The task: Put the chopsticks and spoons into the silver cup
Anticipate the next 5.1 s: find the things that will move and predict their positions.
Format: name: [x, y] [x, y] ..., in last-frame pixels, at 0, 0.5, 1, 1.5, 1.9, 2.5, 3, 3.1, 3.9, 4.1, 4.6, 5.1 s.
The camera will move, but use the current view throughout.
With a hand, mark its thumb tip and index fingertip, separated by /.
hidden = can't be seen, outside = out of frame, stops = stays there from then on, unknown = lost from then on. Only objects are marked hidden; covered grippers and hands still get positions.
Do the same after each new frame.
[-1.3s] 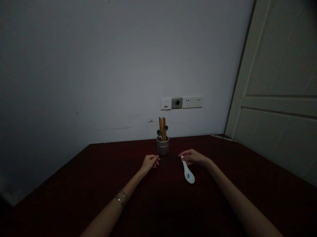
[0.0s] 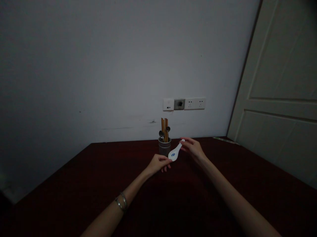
white ceramic spoon with blue pattern: [175, 153] [167, 150] [161, 155] [166, 149] [165, 150] [166, 153] [166, 136] [167, 130] [166, 137] [167, 139] stops
left hand: [172, 160]/[171, 165] [161, 149]/[161, 154] [158, 145]/[158, 147] [163, 149]/[163, 149] [166, 153]/[165, 155] [167, 156]/[166, 157] [160, 147]/[161, 151] [156, 147]/[158, 152] [152, 150]/[154, 156] stops
right hand: [181, 141]/[181, 139] [178, 148]/[177, 145] [164, 168]/[163, 165] [163, 162]/[164, 159] [163, 163]/[164, 160] [168, 144]/[167, 145] [168, 127]/[168, 129] [168, 122]/[169, 123] [167, 133]/[168, 133] [167, 136]/[168, 135] [167, 138]/[168, 137] [168, 139]/[168, 137]

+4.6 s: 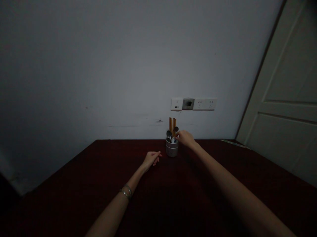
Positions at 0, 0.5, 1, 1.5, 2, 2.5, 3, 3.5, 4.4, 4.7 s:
left hand: [161, 151]/[162, 157] [161, 152]/[162, 157] [161, 153]/[162, 158] [161, 153]/[162, 158] [161, 153]/[162, 158] [162, 153]/[162, 158] [162, 155]/[162, 159] [162, 155]/[162, 160] [162, 155]/[161, 156] [170, 155]/[161, 144]
right hand: [175, 138]/[176, 137] [176, 139]/[176, 137] [176, 139]/[175, 137] [180, 136]/[180, 136] [195, 160]/[195, 157] [197, 162]/[196, 158] stops

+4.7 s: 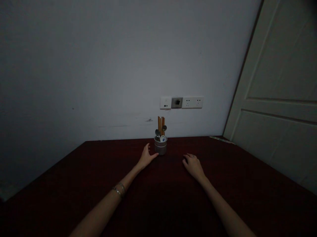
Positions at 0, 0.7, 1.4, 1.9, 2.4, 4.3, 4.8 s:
white ceramic spoon with blue pattern: [163, 139] [163, 139] [160, 137] [123, 139] [83, 151] [89, 160] [88, 159]
silver cup: [160, 146] [161, 146] [157, 145] [121, 149] [81, 162] [88, 169] [87, 170]
bunch of wooden chopsticks: [161, 126] [161, 126] [157, 124] [119, 125] [77, 136] [81, 144] [80, 141]
metal spoon: [158, 134] [158, 133] [153, 132] [116, 134] [74, 147] [81, 155] [80, 156]
metal spoon with round bowl: [164, 129] [165, 129] [161, 126] [124, 128] [85, 138] [91, 145] [90, 145]
left hand: [157, 153]/[150, 144] [164, 146]/[159, 140] [160, 145]/[156, 138] [124, 147]/[120, 142] [85, 160]/[81, 155] [94, 169]/[85, 160] unknown

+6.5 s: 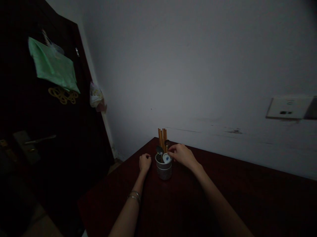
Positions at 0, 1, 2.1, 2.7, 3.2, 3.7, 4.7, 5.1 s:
white ceramic spoon with blue pattern: [167, 159] [165, 155] [168, 143] [157, 128] [160, 124] [185, 138] [181, 155] [181, 155]
left hand: [150, 158]/[151, 157] [142, 140]/[145, 139] [172, 145]/[171, 148] [161, 128]/[161, 132] [161, 129]/[163, 128] [155, 136]/[154, 138] [159, 146]/[160, 147] [159, 145]/[160, 147]
right hand: [169, 152]/[169, 152] [166, 148]/[168, 151] [173, 135]/[171, 132] [162, 144]/[159, 141] [169, 136]/[166, 137] [190, 144]/[190, 146] [187, 158]/[187, 161] [186, 158]/[187, 160]

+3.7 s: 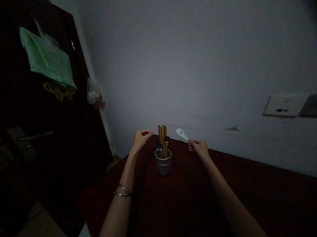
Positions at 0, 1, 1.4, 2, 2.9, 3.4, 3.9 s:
white ceramic spoon with blue pattern: [183, 135] [179, 152] stops
metal spoon: [159, 148] [159, 148] [159, 148] [160, 144] [167, 137] [174, 130] [179, 166]
left hand: [154, 133]/[153, 134] [158, 143]/[159, 144] [158, 141]/[159, 144] [155, 136]/[156, 137] [152, 123]/[152, 123] [155, 124]/[156, 125] [153, 127]/[156, 131]
right hand: [189, 140]/[189, 143] [185, 154]/[185, 157] [184, 154]/[185, 156] [185, 150]/[186, 153] [174, 142]/[170, 141] [190, 132]/[185, 132] [187, 159]/[187, 162]

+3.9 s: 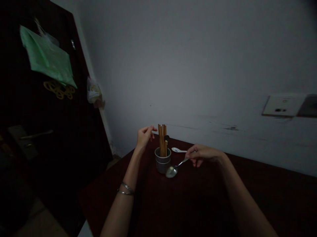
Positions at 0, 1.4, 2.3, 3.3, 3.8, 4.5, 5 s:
metal spoon: [179, 165] [173, 178] stops
metal spoon with round bowl: [166, 140] [166, 140] [166, 142] [177, 133] [183, 127] [179, 126] [179, 127]
left hand: [154, 126]/[156, 131] [156, 138]/[156, 140] [160, 147]/[161, 152] [160, 147]/[161, 151] [150, 132]/[150, 132] [181, 143]/[182, 145] [179, 139]/[180, 138]
right hand: [187, 158]/[187, 160] [176, 147]/[177, 150] [167, 146]/[165, 146] [178, 131]/[175, 133] [183, 123]/[179, 124] [178, 125]/[175, 127] [177, 128]/[175, 129]

